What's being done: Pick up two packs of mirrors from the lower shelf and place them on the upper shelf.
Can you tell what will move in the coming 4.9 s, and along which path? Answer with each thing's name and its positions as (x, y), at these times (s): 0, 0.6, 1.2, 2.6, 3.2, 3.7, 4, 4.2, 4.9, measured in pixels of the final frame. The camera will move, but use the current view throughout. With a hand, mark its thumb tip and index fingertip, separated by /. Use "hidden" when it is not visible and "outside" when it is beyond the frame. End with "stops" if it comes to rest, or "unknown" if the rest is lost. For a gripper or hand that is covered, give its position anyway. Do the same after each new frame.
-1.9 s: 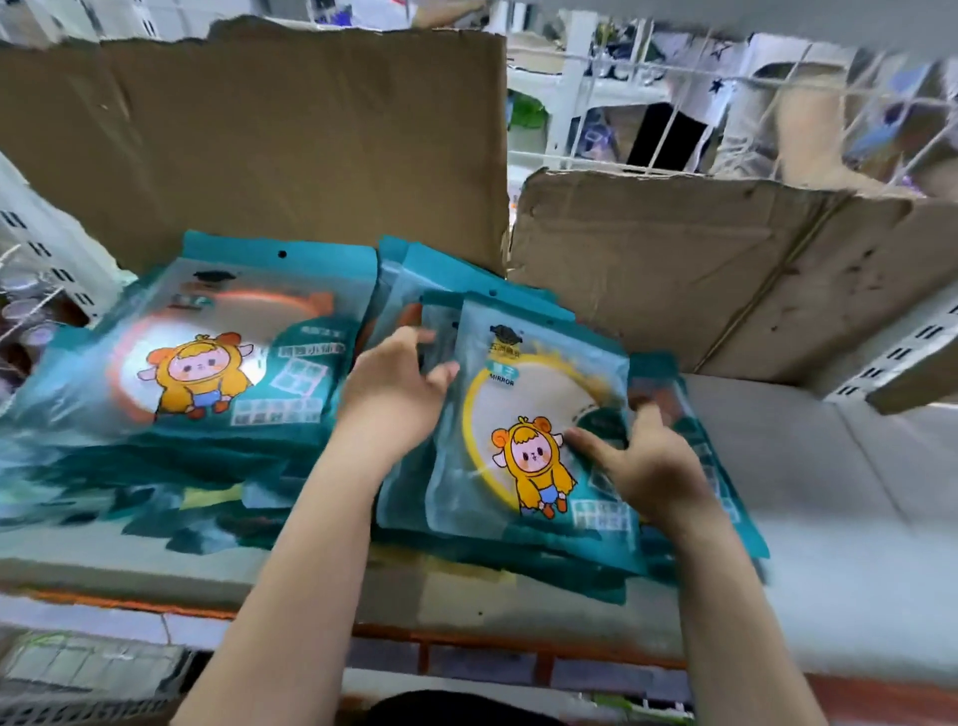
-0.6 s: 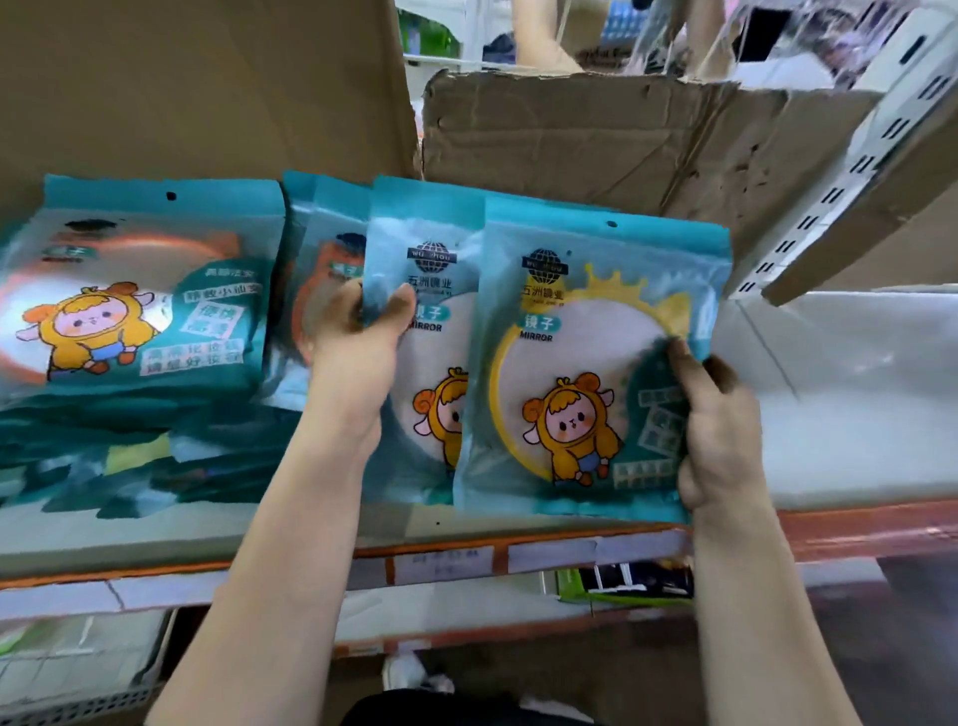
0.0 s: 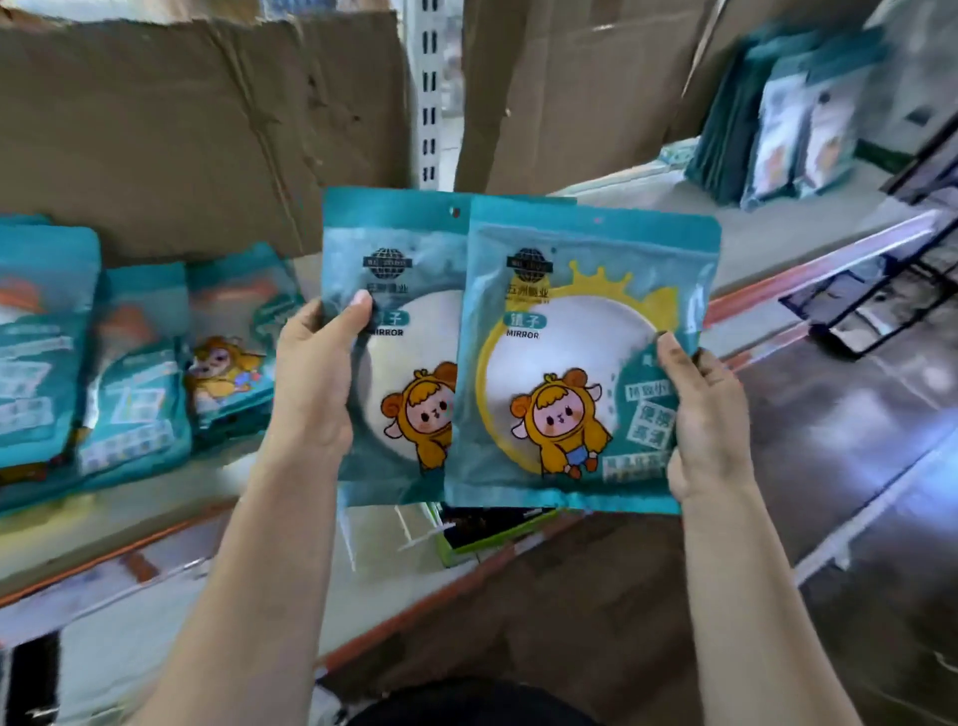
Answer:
teal pack with yellow mirror: (576, 356) outside outside outside (926, 158) (946, 151) (941, 136) (942, 133) outside
teal pack with blue-grey mirror: (401, 347) (821, 373) (937, 273) (950, 143) (912, 138) (874, 149) (863, 137) (864, 138) (886, 147)
left hand: (368, 289)/(375, 288) (780, 315)/(794, 309) (915, 242)/(923, 240) (902, 145)/(890, 136) (859, 185)/(862, 153) (847, 223)/(851, 189) (836, 217)/(838, 180) (834, 210)/(837, 181) (863, 235)/(833, 219)
right hand: (650, 337)/(646, 342) outside outside outside (935, 171)/(929, 163) (887, 218)/(908, 195) (878, 200)/(904, 177) (879, 198)/(903, 179) (887, 230)/(871, 213)

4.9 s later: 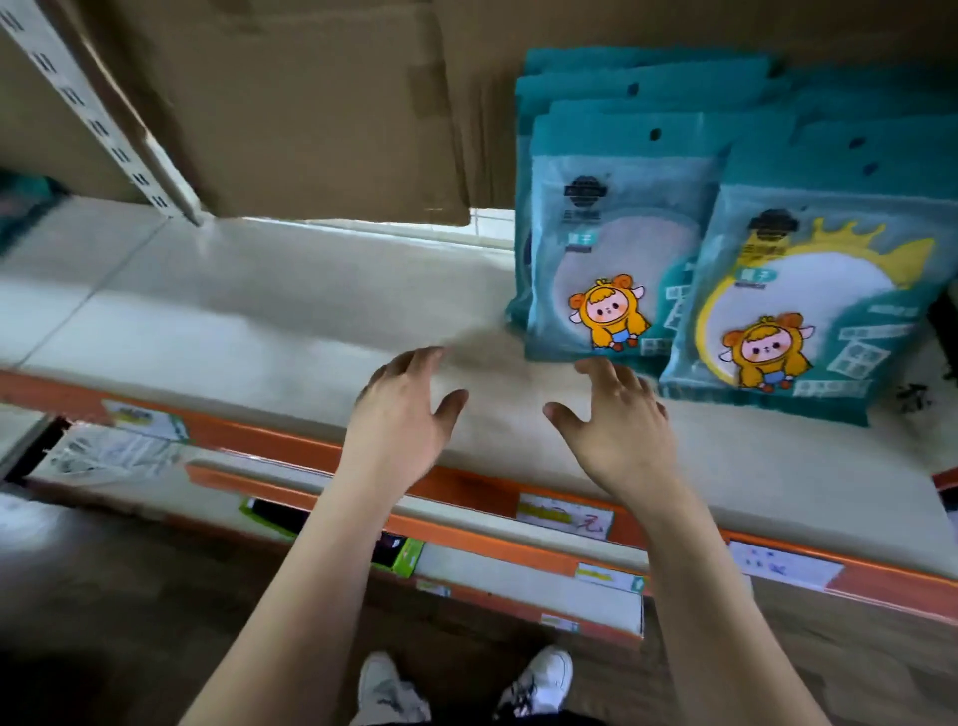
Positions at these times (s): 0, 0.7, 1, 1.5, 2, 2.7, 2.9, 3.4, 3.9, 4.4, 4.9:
left hand: (461, 384)/(441, 340) outside outside outside outside outside outside outside outside outside outside
right hand: (545, 396)/(577, 357) (101, 430)/(148, 376) outside outside outside outside outside outside outside outside outside

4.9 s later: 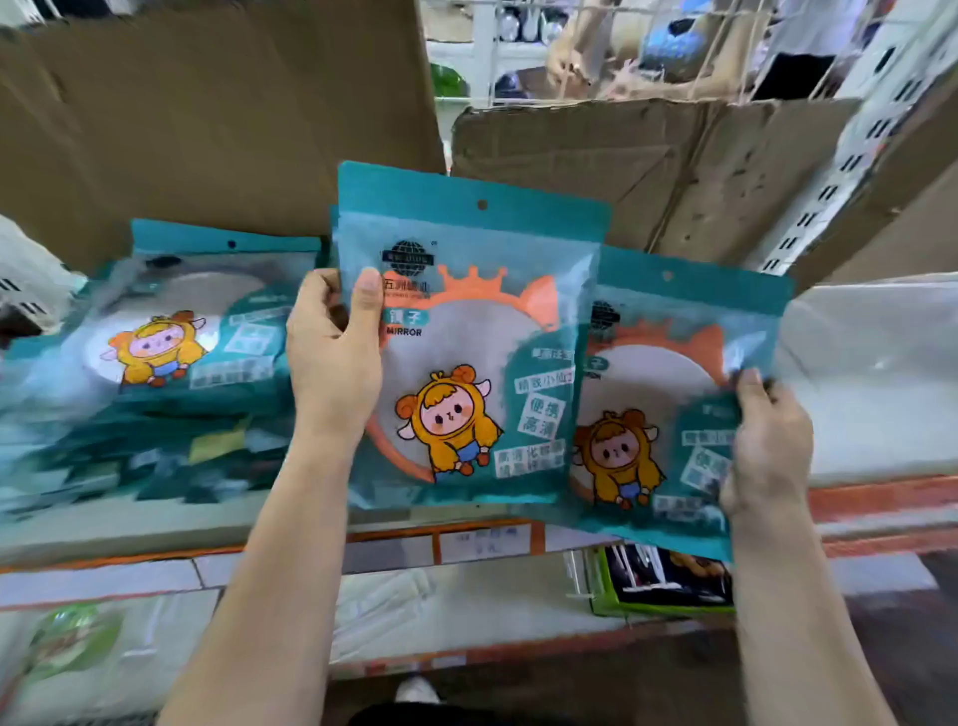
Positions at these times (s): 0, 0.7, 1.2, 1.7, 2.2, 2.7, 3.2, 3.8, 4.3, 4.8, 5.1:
teal pack with orange mirror: (467, 341) outside outside outside outside outside outside outside outside outside outside
teal pack with orange mirror: (659, 404) outside outside outside outside outside outside outside outside outside outside
left hand: (370, 260)/(375, 282) (904, 399)/outside outside outside outside outside outside outside outside outside outside
right hand: (749, 368)/(731, 377) outside outside outside outside outside outside outside outside outside outside

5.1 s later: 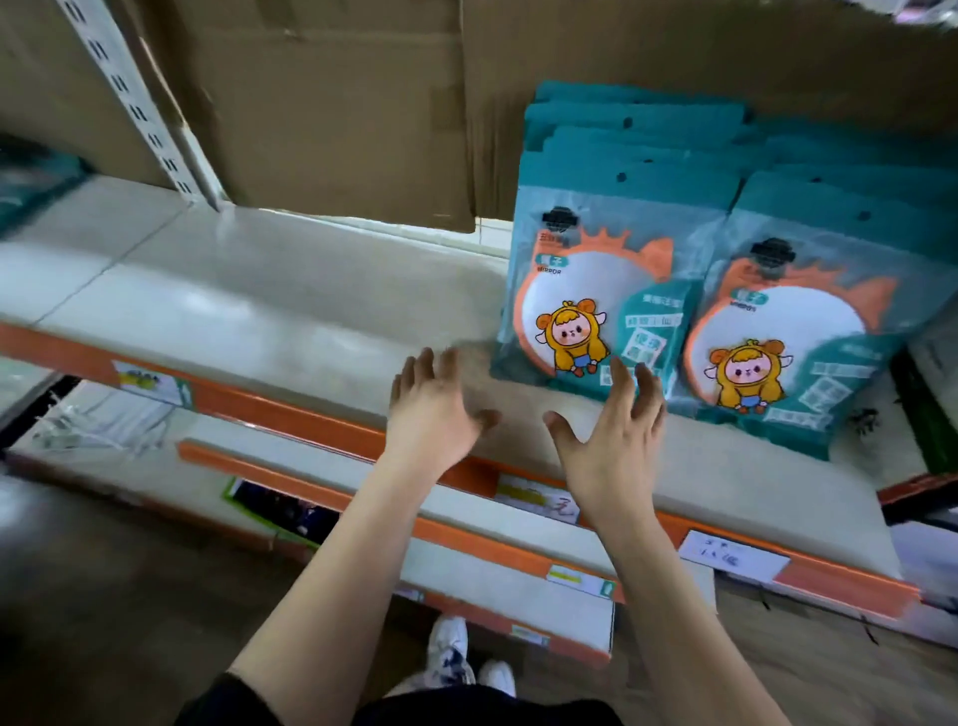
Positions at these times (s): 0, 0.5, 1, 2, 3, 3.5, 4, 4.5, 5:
left hand: (497, 406)/(447, 337) (279, 445)/(221, 400) outside outside outside outside outside outside outside
right hand: (549, 412)/(616, 360) (373, 424)/(392, 377) outside/(3, 392) outside outside outside outside outside outside

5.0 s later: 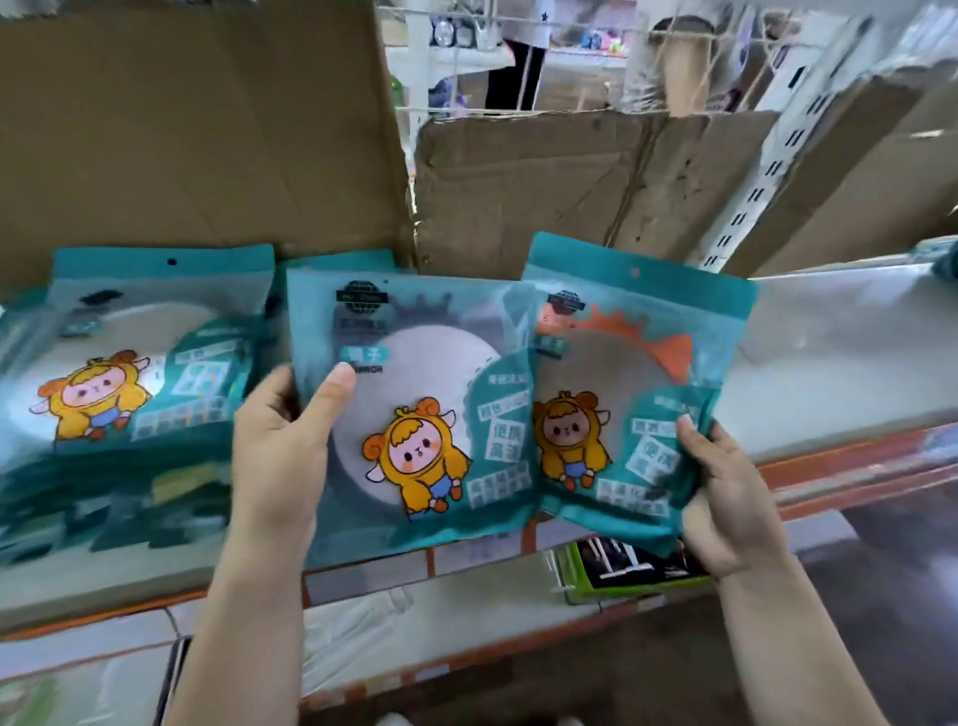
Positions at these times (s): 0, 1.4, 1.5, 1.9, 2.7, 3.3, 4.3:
teal pack with dark grey mirror: (416, 412) outside outside outside outside outside outside
teal pack with orange mirror: (629, 392) outside outside outside outside outside outside
left hand: (343, 362)/(351, 353) outside outside outside outside outside outside
right hand: (677, 422)/(651, 406) outside outside outside outside outside outside

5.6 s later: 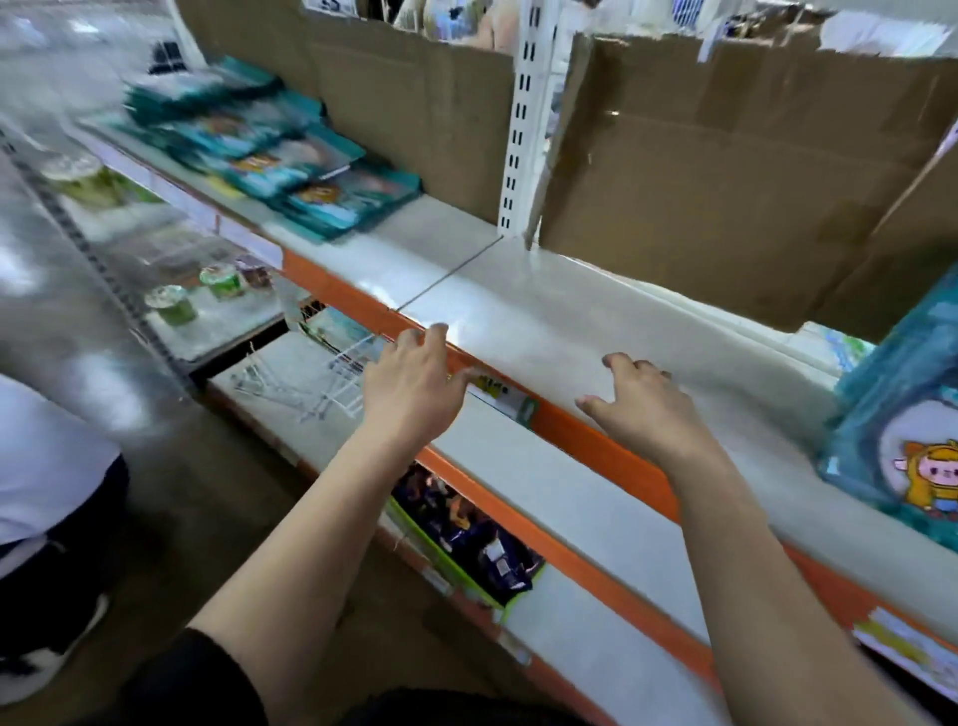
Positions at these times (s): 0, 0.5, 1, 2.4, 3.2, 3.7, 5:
teal pack with grey mirror: (195, 85) (195, 85) (195, 85) (195, 85) (178, 117) (216, 131) (260, 206)
teal pack with grey mirror: hidden hidden hidden hidden (97, 61) (120, 93) (204, 143)
left hand: (472, 358)/(439, 318) (257, 336)/(221, 303) (155, 227)/(122, 205) (6, 94)/(13, 84) (104, 66)/(108, 66) (124, 58)/(117, 69) (199, 99)/(215, 116)
right hand: (579, 391)/(605, 356) (359, 327)/(389, 296) (220, 222)/(248, 206) (105, 108)/(134, 108) (138, 72)/(161, 98) (191, 90)/(198, 93) (225, 199)/(215, 179)

